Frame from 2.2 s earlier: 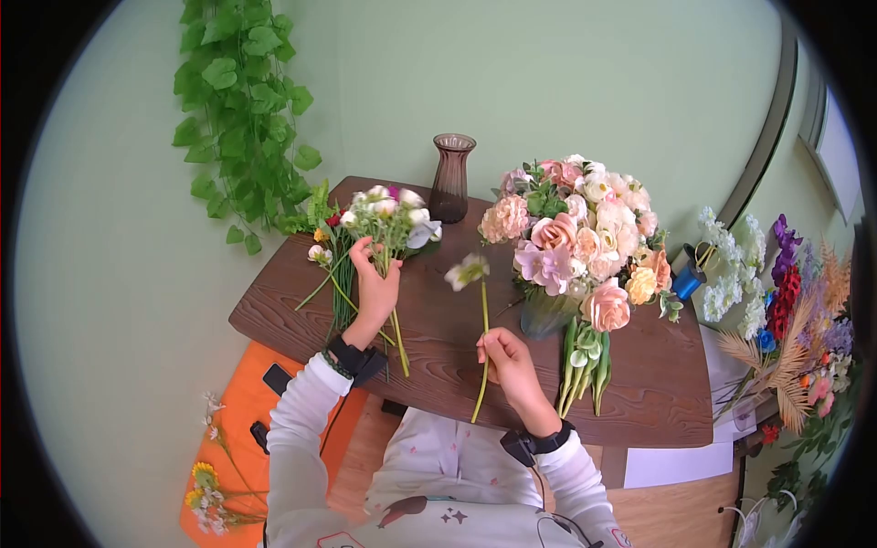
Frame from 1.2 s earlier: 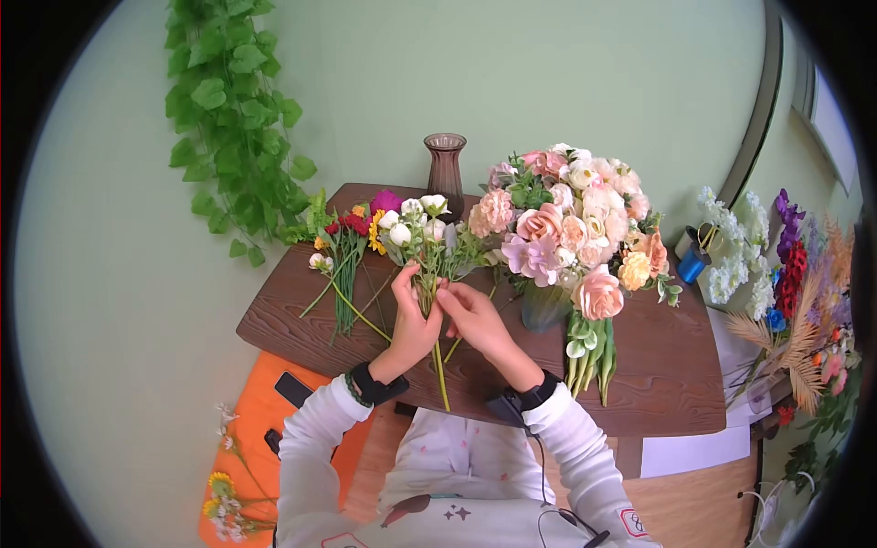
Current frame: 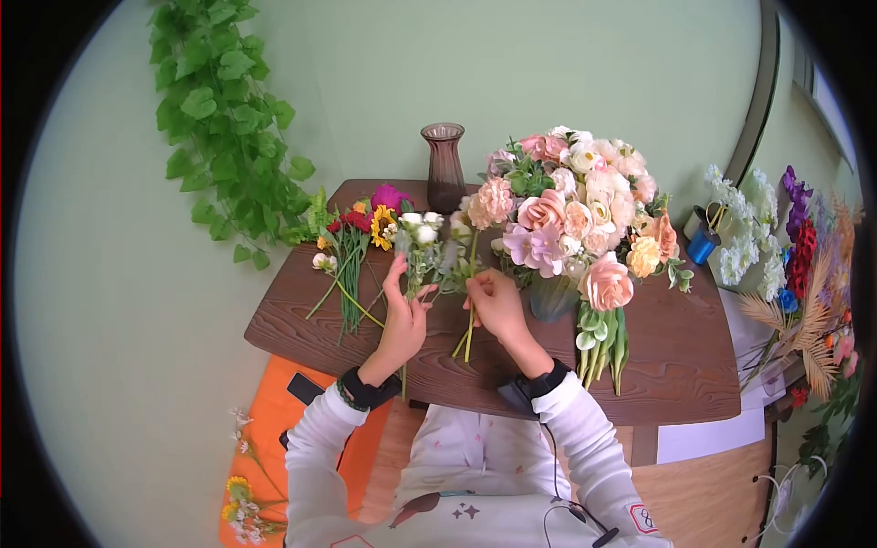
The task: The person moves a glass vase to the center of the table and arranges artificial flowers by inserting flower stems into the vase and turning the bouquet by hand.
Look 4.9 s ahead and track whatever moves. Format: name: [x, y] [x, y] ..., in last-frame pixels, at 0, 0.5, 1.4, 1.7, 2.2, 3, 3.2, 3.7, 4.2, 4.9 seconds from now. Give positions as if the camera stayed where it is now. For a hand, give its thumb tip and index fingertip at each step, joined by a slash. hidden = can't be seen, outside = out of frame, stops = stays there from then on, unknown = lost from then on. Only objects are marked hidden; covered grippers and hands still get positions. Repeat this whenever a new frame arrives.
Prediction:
bunch of white rosebuds: [419, 241] [438, 246] [559, 352] [699, 376] [725, 396] [711, 386] [714, 381] [710, 369] [713, 364] [732, 251]
stem of pale pink buds: [471, 274] [500, 327] stops
left hand: [417, 303]/[407, 262] [428, 314]/[406, 272] [425, 325]/[414, 308] [520, 286]/[513, 252] [556, 285]/[559, 266] [557, 295]/[561, 275] [553, 275]/[557, 256] [527, 260]/[533, 239] [516, 265]/[524, 245] [454, 211]/[458, 204]
right hand: [468, 284]/[469, 288] [441, 291]/[446, 277] [515, 410]/[507, 375] [651, 413]/[648, 383] [682, 422]/[708, 389] [674, 407]/[700, 379] [681, 404]/[697, 374] [687, 391]/[689, 371] [696, 384]/[681, 371] [706, 283]/[705, 263]

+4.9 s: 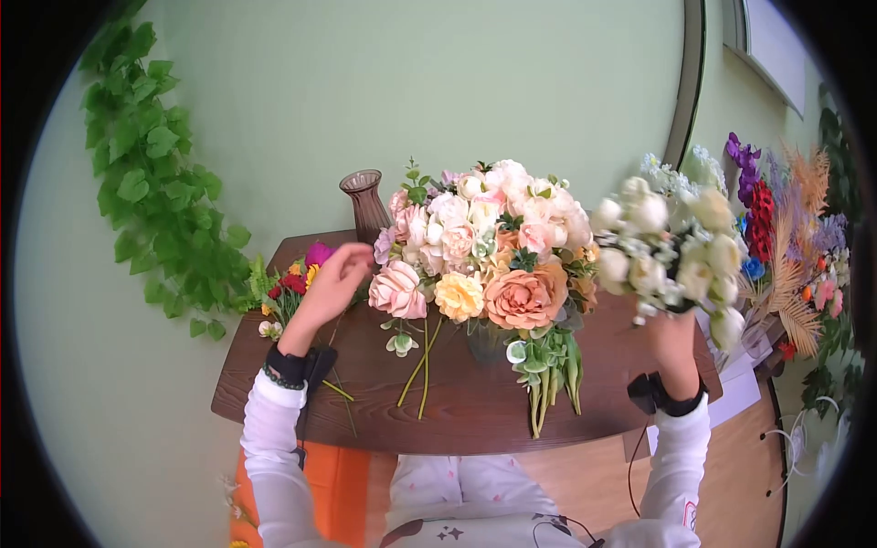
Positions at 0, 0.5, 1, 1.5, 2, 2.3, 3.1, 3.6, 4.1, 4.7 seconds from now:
glass vase with pink and cream bouquet: [486, 255] [482, 254] [501, 261] [500, 263] [502, 265] [507, 276] [508, 294] stops
bunch of white rosebuds: [669, 253] [586, 240] [641, 217] [663, 218] [668, 224] [726, 200] [777, 83] [745, 82] [742, 86] [646, 91]
left hand: [368, 269]/[373, 260] [413, 307]/[419, 302] [459, 314]/[467, 296] [476, 334]/[484, 311] [484, 335]/[492, 322] [453, 374]/[462, 361] [408, 250]/[435, 239] [471, 309]/[524, 280] [457, 321]/[518, 308] [462, 321]/[520, 317]
right hand: [644, 295]/[640, 273] [571, 295]/[564, 283] [628, 259]/[624, 249] [650, 264]/[643, 264] [648, 261]/[644, 270] [701, 231]/[702, 248] [750, 87]/[736, 91] [710, 84]/[693, 84] [682, 92]/[665, 100] [590, 121]/[581, 144]

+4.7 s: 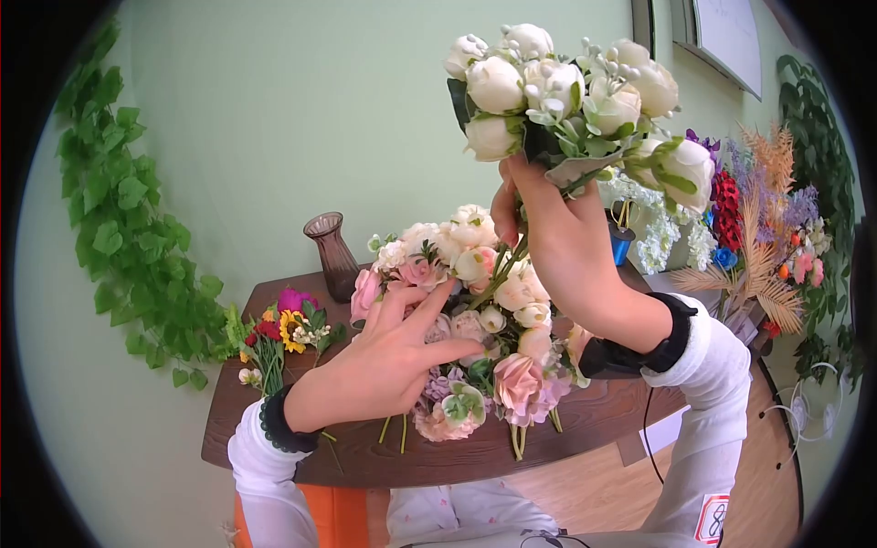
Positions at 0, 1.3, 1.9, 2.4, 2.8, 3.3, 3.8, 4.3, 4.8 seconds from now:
bunch of white rosebuds: [573, 112] [548, 200] [461, 322] [452, 318] [449, 308] [435, 308] [446, 295] [451, 297] [461, 303]
left hand: [421, 360]/[477, 352] [416, 389]/[469, 354] [401, 426]/[420, 390] [417, 393]/[422, 387] [416, 384]/[437, 348] [423, 375]/[444, 348] [425, 379]/[463, 355] [415, 387]/[444, 359] [423, 339]/[434, 314]
right hand: [516, 154]/[510, 179] [497, 295]/[480, 281] [473, 348]/[440, 290] [507, 328]/[494, 311] [512, 342]/[480, 253] [454, 354]/[440, 338] [462, 336]/[458, 307] [476, 339]/[462, 311] [506, 340]/[477, 316]

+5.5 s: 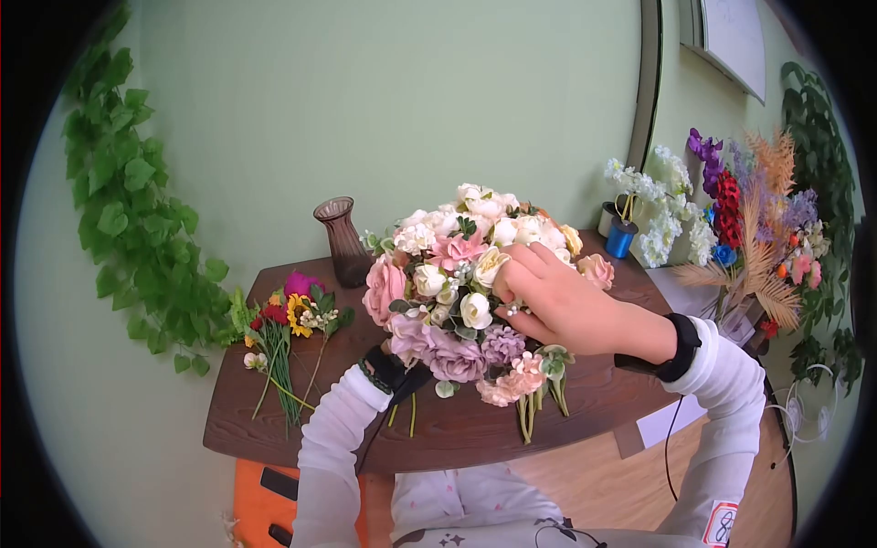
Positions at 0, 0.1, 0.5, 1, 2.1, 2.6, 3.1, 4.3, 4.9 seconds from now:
bunch of white rosebuds: [477, 285] [480, 288] [490, 281] [494, 285] [491, 302] [498, 288] [498, 288] [498, 288] [508, 296]
left hand: [469, 314]/[481, 290] [472, 317]/[485, 294] [470, 317]/[482, 294] [472, 318]/[485, 295] [469, 302]/[484, 278] [473, 307]/[487, 283] [496, 324]/[511, 300] unknown
right hand: [518, 315]/[512, 294] [520, 315]/[515, 296] [529, 294]/[512, 258] [537, 297]/[503, 275] [514, 332]/[505, 314] [560, 227]/[529, 219] [589, 320]/[582, 253] [552, 303]/[533, 243] [550, 315]/[545, 282]

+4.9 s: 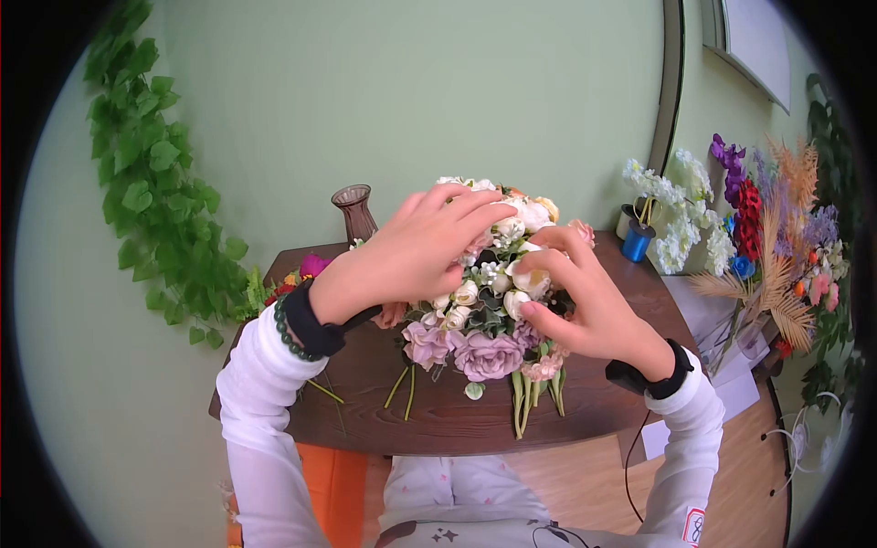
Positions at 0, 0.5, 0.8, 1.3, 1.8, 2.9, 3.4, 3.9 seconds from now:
left hand: [455, 255]/[506, 212] [450, 246]/[496, 215] [456, 249]/[491, 238] [458, 252]/[467, 249] [392, 236]/[395, 226] [444, 333]/[453, 317] [450, 334]/[459, 319] [441, 323]/[449, 307]
right hand: [533, 306]/[529, 272] [534, 307]/[532, 274] [533, 304]/[532, 269] [532, 299]/[530, 265] [537, 283]/[531, 255] [529, 268]/[527, 251] [531, 264]/[525, 252] [479, 211]/[470, 178]

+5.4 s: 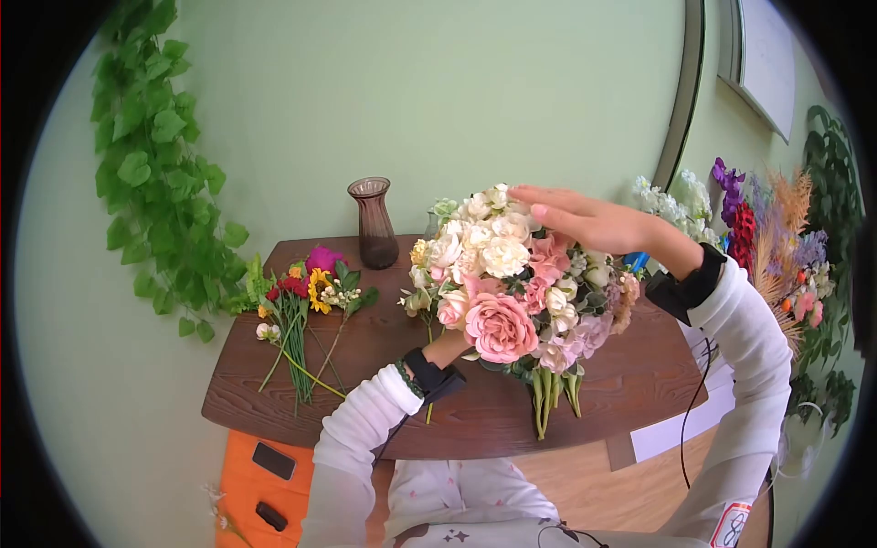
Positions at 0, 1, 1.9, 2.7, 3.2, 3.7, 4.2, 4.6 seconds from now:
glass vase with pink and cream bouquet: [521, 285] [521, 282] [529, 294] [540, 296] stops
stem of pale pink buds: [429, 411] [430, 346] [360, 250] [697, 261] [768, 249] [762, 247] [711, 276] [628, 298]
left hand: [480, 304]/[487, 290] [431, 338]/[424, 336] [357, 249]/[368, 254] [634, 309]/[631, 309] [589, 330]/[603, 291] [578, 343]/[587, 304] [569, 347]/[581, 307] [566, 353]/[578, 308]
right hand: [536, 207]/[520, 190] [590, 214]/[574, 196] [624, 251]/[612, 250] [689, 264]/[674, 261] [789, 223]/[773, 208] [745, 231]/[726, 218] [684, 276]/[669, 266] [614, 297]/[612, 268]

